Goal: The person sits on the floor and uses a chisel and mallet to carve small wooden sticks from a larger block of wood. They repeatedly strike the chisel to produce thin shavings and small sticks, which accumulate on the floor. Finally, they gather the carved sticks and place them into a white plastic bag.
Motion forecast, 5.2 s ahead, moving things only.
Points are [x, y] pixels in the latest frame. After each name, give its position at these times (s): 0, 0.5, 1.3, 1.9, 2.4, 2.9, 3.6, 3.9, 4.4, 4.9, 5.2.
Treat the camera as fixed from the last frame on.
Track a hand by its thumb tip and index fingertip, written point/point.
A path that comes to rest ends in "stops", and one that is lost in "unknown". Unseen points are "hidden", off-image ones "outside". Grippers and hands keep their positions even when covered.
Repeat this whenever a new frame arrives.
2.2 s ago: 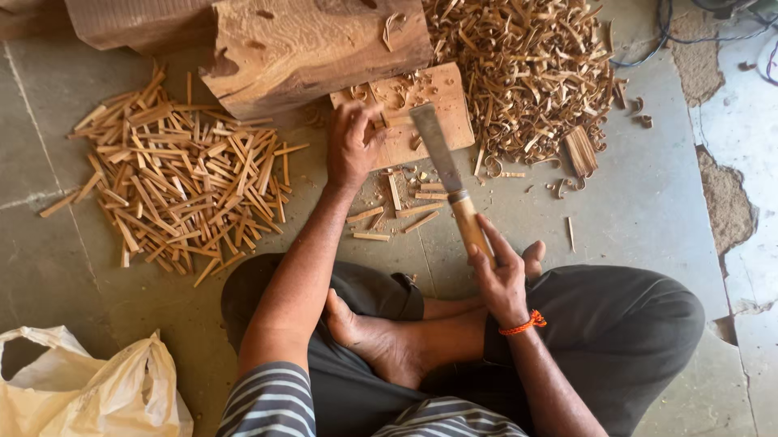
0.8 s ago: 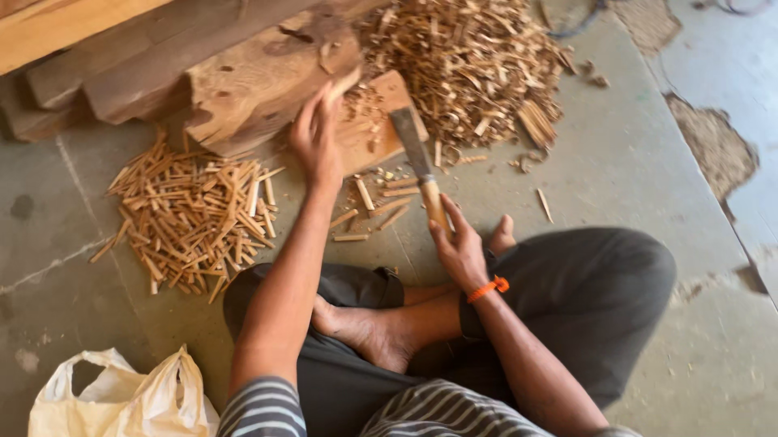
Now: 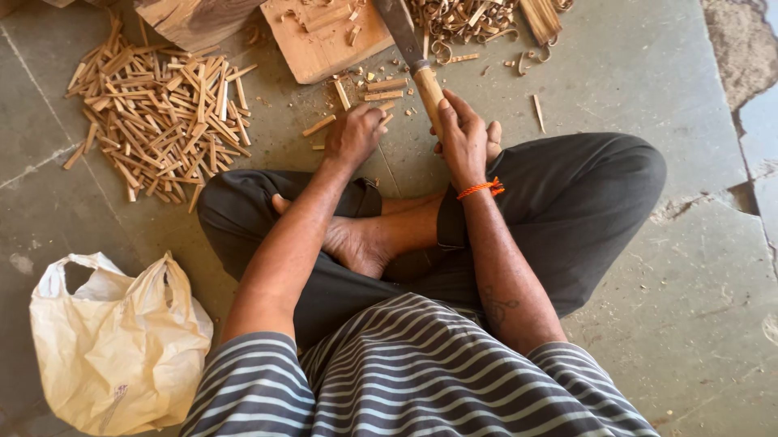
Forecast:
wooden-handled chisel: [418, 66] [423, 74] [393, 67] [375, 78] [373, 34] [354, 66] [410, 80] [411, 75] [420, 73] stops
small wooden stick: [383, 121] [352, 89] [323, 24] [334, 14] [331, 15] [333, 11] [290, 20] hidden hidden hidden hidden
small wooden stick: [320, 148] [320, 148] [320, 148] [320, 148] [320, 148] [320, 148] [320, 148] [320, 148] [320, 148] [338, 103] [316, 71]
left hand: [389, 127]/[384, 114] [342, 81]/[343, 63] [333, 42]/[322, 35] [328, 26]/[317, 21] [330, 25]/[315, 15] [325, 22]/[322, 12] [256, 25]/[260, 21] [268, 77]/[271, 74] [340, 133]/[334, 125] [333, 112]/[333, 102] [316, 90]/[314, 76]
right hand: [448, 105]/[448, 93] [444, 115]/[449, 102] [408, 119]/[421, 90] [397, 125]/[406, 98] [395, 73]/[402, 45] [374, 109]/[382, 82] [422, 126]/[433, 102] [428, 125]/[438, 102] [434, 117]/[443, 97] stops

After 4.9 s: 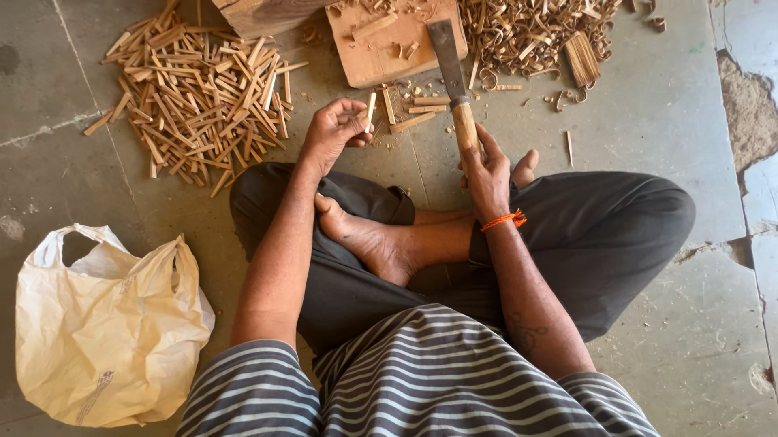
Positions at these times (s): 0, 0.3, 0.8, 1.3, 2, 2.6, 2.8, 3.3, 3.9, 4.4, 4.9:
wooden-handled chisel: [458, 101] [456, 102] [456, 101] [447, 93] [422, 92] [403, 75] [403, 67] [435, 85] [400, 68] [480, 96] [480, 98]
small wooden stick: [370, 112] [355, 78] [372, 19] [383, 22] [377, 21] [376, 29] [372, 22] [382, 18] [373, 21] outside hidden
left hand: [364, 120]/[364, 110] [353, 96]/[352, 83] [381, 35]/[377, 22] [382, 43]/[381, 27] [381, 40]/[377, 25] [383, 43]/[388, 29] [386, 46]/[387, 31] [393, 40]/[386, 27] [388, 43]/[387, 27] [309, 12]/[297, 1] [425, 12]/outside
right hand: [465, 144]/[474, 125] [463, 146]/[471, 128] [460, 143]/[472, 126] [453, 141]/[468, 117] [437, 138]/[448, 114] [415, 114]/[425, 88] [415, 117]/[425, 92] [442, 132]/[457, 110] [412, 105]/[422, 83] [488, 140]/[500, 118] [488, 143]/[495, 120]

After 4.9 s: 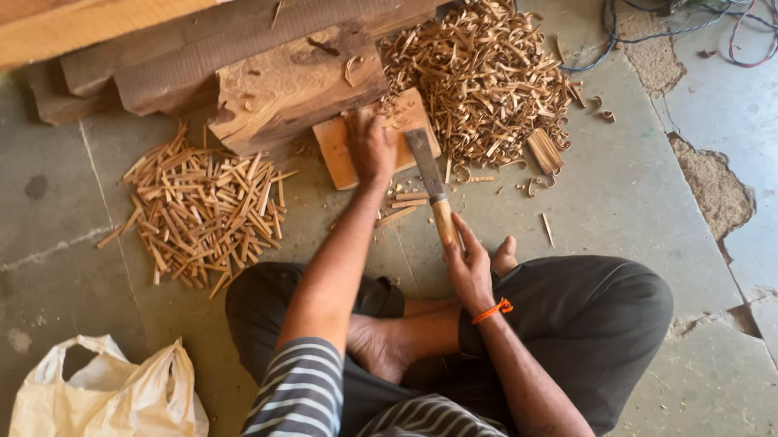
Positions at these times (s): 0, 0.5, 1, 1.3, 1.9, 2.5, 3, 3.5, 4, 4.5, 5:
wooden-handled chisel: [438, 197] [450, 190] [458, 188] [453, 189] [443, 184] [444, 188] [464, 187] [460, 188] [450, 186] [443, 185] [435, 185]
small wooden stick: [410, 203] [410, 203] [410, 203] [410, 203] [410, 203] [410, 203] [410, 203] [410, 203] [419, 190] [339, 130] [347, 118]
left hand: [383, 122]/[382, 112] [403, 107]/[402, 106] [343, 121]/[333, 105] [351, 64]/[324, 45] [320, 159]/[317, 131] [344, 142]/[340, 133] [409, 168]/[410, 147] [385, 168]/[390, 147] [405, 199]/[401, 192] [337, 148]/[330, 141] [358, 138]/[346, 119]
right hand: [449, 239]/[456, 215] [462, 232]/[466, 210] [467, 229]/[472, 208] [463, 228]/[468, 207] [455, 224]/[460, 203] [453, 229]/[459, 207] [470, 230]/[476, 208] [471, 229]/[474, 208] [460, 225]/[464, 202] [456, 227]/[461, 204] [444, 227]/[453, 203]

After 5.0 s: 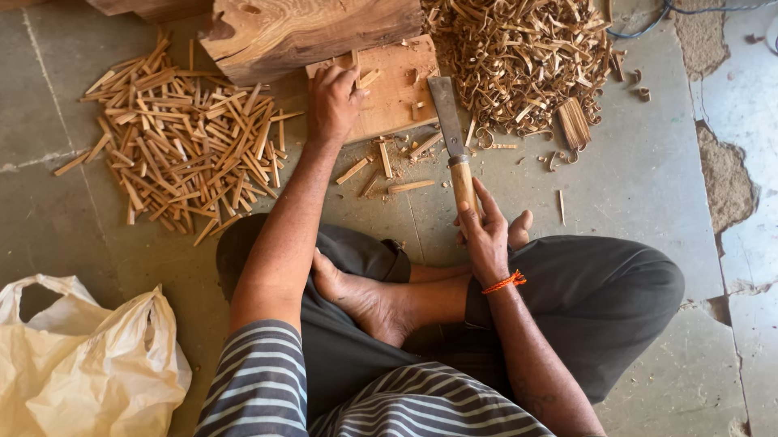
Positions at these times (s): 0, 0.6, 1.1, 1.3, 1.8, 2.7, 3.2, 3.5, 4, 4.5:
wooden-handled chisel: [457, 159] [408, 149] [401, 137] [398, 145] [397, 128] [433, 158] [410, 161] [394, 125] [427, 157] [416, 157]
small wooden stick: [355, 66] [360, 65] [364, 61] [360, 64] [367, 57] [368, 77] [369, 76] [367, 64] [375, 75] [372, 71]
left hand: [368, 93]/[358, 68] [370, 82]/[363, 60] [372, 93]/[376, 77] [371, 89]/[372, 84] [378, 92]/[370, 75] [376, 97]/[370, 63] [379, 98]/[381, 89] [377, 98]/[380, 85] [382, 95]/[379, 85] [382, 94]/[384, 90]
right hand: [464, 206]/[473, 180] [424, 197]/[432, 169] [411, 185]/[418, 157] [411, 185]/[415, 155] [412, 178]/[420, 154] [446, 202]/[455, 175] [422, 205]/[432, 177] [407, 165]/[415, 139] [438, 205]/[449, 180] [430, 205]/[438, 177]

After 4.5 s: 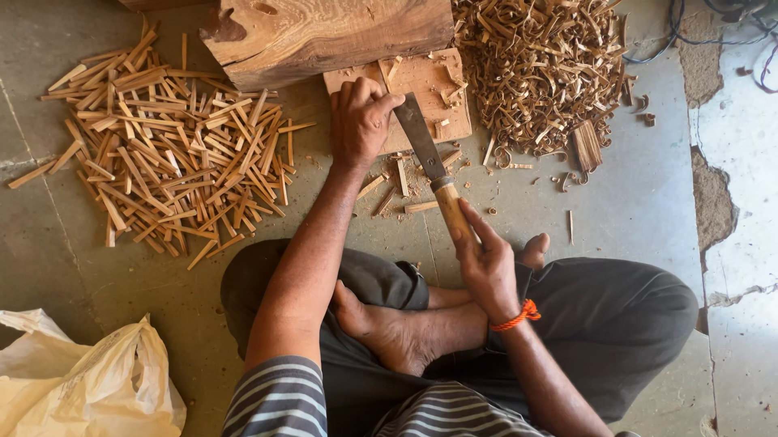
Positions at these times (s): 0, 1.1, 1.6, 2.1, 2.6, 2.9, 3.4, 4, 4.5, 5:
wooden-handled chisel: [440, 182] [455, 174] [442, 181] [424, 160] [470, 150] [469, 208] [448, 217] [495, 200] [518, 194] [479, 185]
small wooden stick: [385, 78] [383, 80] [381, 79] [379, 72] [382, 75] [304, 82] hidden hidden hidden hidden
left hand: [394, 104]/[399, 100] [393, 109]/[389, 101] [390, 106]/[384, 73] [385, 102]/[388, 96] [382, 89]/[376, 83] [294, 108]/[283, 99] [389, 73]/[377, 67] [479, 94]/[476, 71] [465, 87]/[438, 54] [338, 145]/[331, 138]
right hand: [457, 235]/[462, 204] [465, 229]/[473, 199] [456, 233]/[463, 203] [439, 207]/[443, 179] [470, 207]/[477, 177] [481, 257]/[481, 227] [464, 265]/[464, 233] [489, 243]/[503, 219] [507, 245]/[514, 221] [479, 229]/[492, 206]

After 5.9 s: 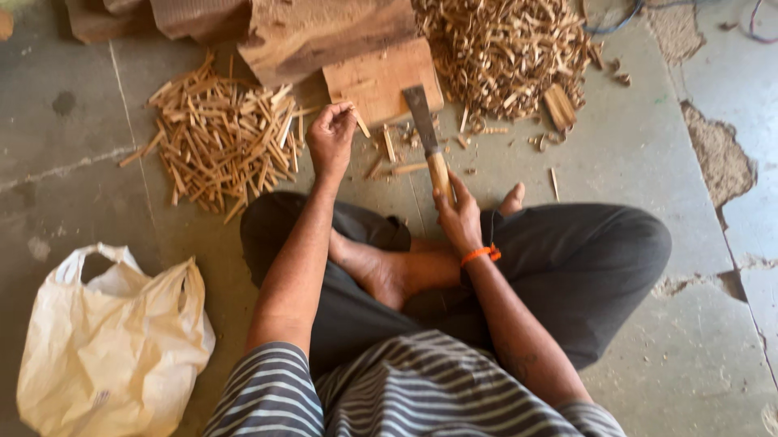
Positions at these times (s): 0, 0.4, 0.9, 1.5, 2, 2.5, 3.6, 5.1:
wooden-handled chisel: [433, 152] [427, 143] [421, 141] [355, 177] [434, 148] [426, 148] [411, 144] [425, 133]
small wooden stick: [360, 121] [353, 62] [350, 60] [361, 75] [370, 88] [354, 80] [361, 81] [363, 73]
left hand: [354, 112]/[352, 102] [364, 83]/[358, 76] [358, 79]/[353, 63] [497, 59]/[504, 42] [372, 97]/[371, 78] [370, 92]/[355, 86] [373, 96]/[362, 76] [372, 92]/[377, 83]
right hand: [436, 190]/[449, 172] [428, 184]/[442, 164] [420, 182]/[436, 161] [366, 221]/[378, 197] [435, 188]/[449, 167] [428, 187]/[441, 165] [421, 184]/[431, 162] [432, 172]/[444, 152]

